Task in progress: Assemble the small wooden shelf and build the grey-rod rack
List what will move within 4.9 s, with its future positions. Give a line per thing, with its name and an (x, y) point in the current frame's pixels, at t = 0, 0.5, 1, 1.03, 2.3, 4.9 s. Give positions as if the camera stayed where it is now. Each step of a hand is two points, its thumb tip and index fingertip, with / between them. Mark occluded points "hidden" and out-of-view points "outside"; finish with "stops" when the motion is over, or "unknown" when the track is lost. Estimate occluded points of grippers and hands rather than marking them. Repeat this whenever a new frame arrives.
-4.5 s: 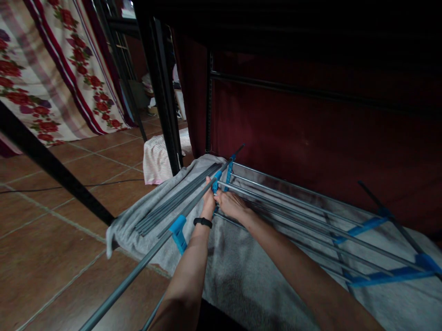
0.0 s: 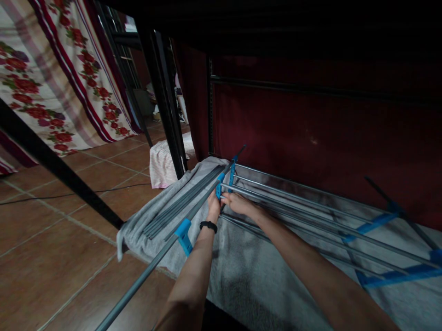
left hand: (215, 183)/(218, 195) (216, 184)/(218, 194) (216, 185)/(219, 194) (216, 185)/(219, 194) (216, 184)/(220, 191) (213, 196)/(217, 206)
right hand: (223, 201)/(221, 200) (223, 200)/(221, 202) (223, 200)/(221, 204) (223, 200)/(221, 204) (223, 200)/(226, 197) (222, 210)/(220, 205)

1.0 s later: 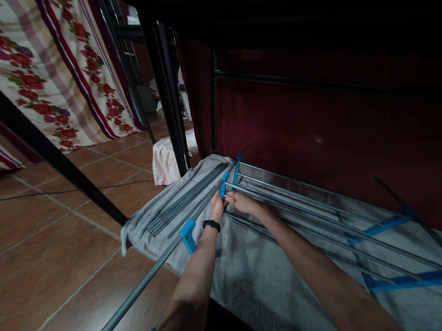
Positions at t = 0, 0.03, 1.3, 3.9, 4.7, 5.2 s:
left hand: (219, 183)/(222, 193) (219, 183)/(222, 193) (220, 182)/(223, 190) (216, 195)/(220, 204) (217, 194)/(222, 204) (217, 196)/(225, 203)
right hand: (226, 199)/(224, 203) (226, 199)/(224, 202) (226, 199)/(229, 196) (225, 209)/(223, 204) (225, 208)/(222, 207) (230, 210)/(229, 210)

